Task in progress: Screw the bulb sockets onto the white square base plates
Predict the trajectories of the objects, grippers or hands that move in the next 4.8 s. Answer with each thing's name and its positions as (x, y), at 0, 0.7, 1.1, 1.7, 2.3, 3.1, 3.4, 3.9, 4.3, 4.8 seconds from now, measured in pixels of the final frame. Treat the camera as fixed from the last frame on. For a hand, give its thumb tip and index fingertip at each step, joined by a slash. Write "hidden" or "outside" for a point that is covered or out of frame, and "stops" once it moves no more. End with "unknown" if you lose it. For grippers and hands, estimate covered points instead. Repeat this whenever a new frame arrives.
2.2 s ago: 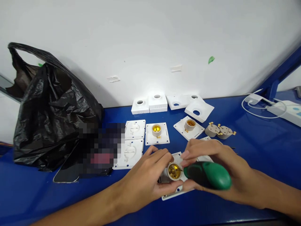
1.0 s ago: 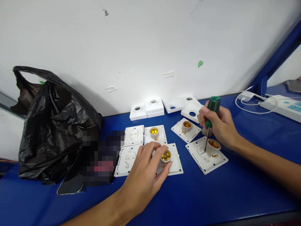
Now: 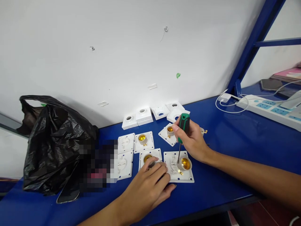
green and black screwdriver: (182, 132) (185, 126) (187, 126) (192, 122) (200, 112) (186, 124) (187, 124) stops
white base plate with brass bulb socket attached: (150, 159) (146, 167) (140, 166) stops
round brass-lined bulb socket: (185, 164) (181, 167) (181, 168) (172, 165) (171, 167) (172, 169) (173, 168) (170, 165) (170, 173) (170, 171)
white square base plate: (179, 168) (174, 172) stops
left hand: (173, 184)/(170, 184) (148, 166)/(153, 167) (182, 176)/(186, 161) (174, 171)/(175, 160) (172, 174)/(175, 161) (172, 176)/(175, 166) (174, 175)/(176, 165) (173, 172)/(175, 160) (177, 179)/(169, 169) (179, 176)/(176, 163)
right hand: (171, 126)/(176, 131) (177, 119)/(180, 126) (177, 119)/(182, 125) (181, 116)/(185, 122) (191, 105)/(194, 113) (179, 120)/(180, 122) stops

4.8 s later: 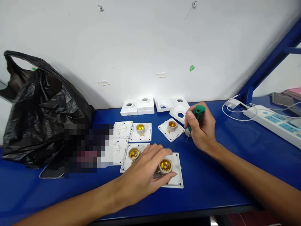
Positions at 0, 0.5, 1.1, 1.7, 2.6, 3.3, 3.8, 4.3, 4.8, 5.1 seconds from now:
green and black screwdriver: (196, 118) (196, 117) (197, 116) (197, 117) (194, 119) (213, 114) (205, 117) (215, 114) (203, 132) (199, 138)
round brass-lined bulb socket: (165, 166) (164, 169) (169, 157) (172, 161) (172, 165) stops
white square base plate: (169, 170) (170, 170) (172, 162) (174, 167) stops
left hand: (174, 172)/(174, 160) (167, 177)/(173, 171) (178, 167)/(172, 158) (184, 171)/(176, 161) (180, 174)/(176, 163) (177, 172)/(178, 159) (177, 172)/(177, 161) (176, 174)/(176, 161) stops
right hand: (187, 113)/(188, 117) (187, 111)/(189, 115) (188, 112)/(191, 117) (186, 113)/(190, 118) (186, 115)/(188, 119) (207, 106)/(207, 109) (194, 112)/(198, 115) (221, 96)/(219, 104) (211, 115)/(212, 117) (201, 130)/(204, 128)

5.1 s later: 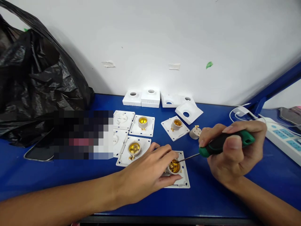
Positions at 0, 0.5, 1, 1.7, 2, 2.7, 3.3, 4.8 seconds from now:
green and black screwdriver: (220, 145) (220, 153) (224, 160) (232, 181) (232, 180) (225, 181) (227, 185) (193, 140)
right hand: (227, 136)/(228, 134) (217, 150)/(225, 144) (216, 159)/(225, 146) (237, 205)/(229, 178) (235, 196)/(242, 173) (220, 201)/(218, 180) (210, 202)/(200, 186) (170, 144)/(184, 122)

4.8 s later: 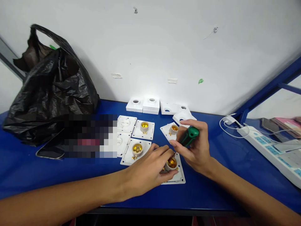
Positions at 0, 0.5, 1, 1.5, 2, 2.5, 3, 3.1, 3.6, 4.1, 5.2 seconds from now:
green and black screwdriver: (187, 139) (185, 140) (180, 138) (178, 135) (178, 135) (176, 134) (177, 133) (177, 133) (177, 133) (174, 134) (176, 138)
round brass-lined bulb socket: (171, 164) (167, 158) stops
white square base plate: (172, 168) (168, 162) stops
left hand: (176, 171)/(176, 157) (172, 162)/(172, 154) (172, 163)/(172, 153) (171, 163)/(172, 153) (171, 162)/(172, 154) (171, 162)/(173, 153) (171, 163)/(174, 152) (171, 163)/(173, 152) (171, 163)/(172, 152) (171, 163)/(173, 151) (171, 163)/(172, 155)
right hand: (169, 143)/(180, 125) (173, 144)/(188, 127) (173, 148)/(184, 122) (172, 145)/(185, 120) (171, 144)/(184, 125) (171, 145)/(179, 126) (170, 144)/(184, 126) (170, 144)/(182, 126) (171, 144)/(183, 125) (173, 145)/(183, 131) (168, 149)/(185, 129)

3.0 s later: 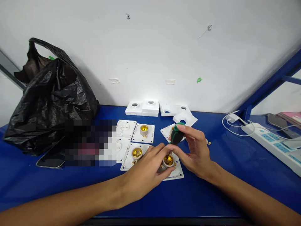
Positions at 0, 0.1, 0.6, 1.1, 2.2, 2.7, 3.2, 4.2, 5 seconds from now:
green and black screwdriver: (176, 136) (176, 135) (176, 135) (173, 137) (175, 141) (174, 141) (174, 141) (172, 144) (168, 152)
left hand: (173, 167)/(175, 155) (173, 167)/(175, 155) (173, 167)/(174, 155) (173, 167)/(175, 154) (173, 167)/(173, 158) (173, 166)/(173, 160) (172, 166)/(175, 158) (172, 167)/(178, 157) (170, 170)/(176, 166)
right hand: (170, 147)/(182, 128) (171, 147)/(180, 128) (171, 147)/(181, 127) (173, 149)/(181, 133) (169, 152)/(183, 131) (169, 153)/(182, 131) (171, 154)/(180, 132) (170, 156)/(176, 133) (167, 162)/(166, 145)

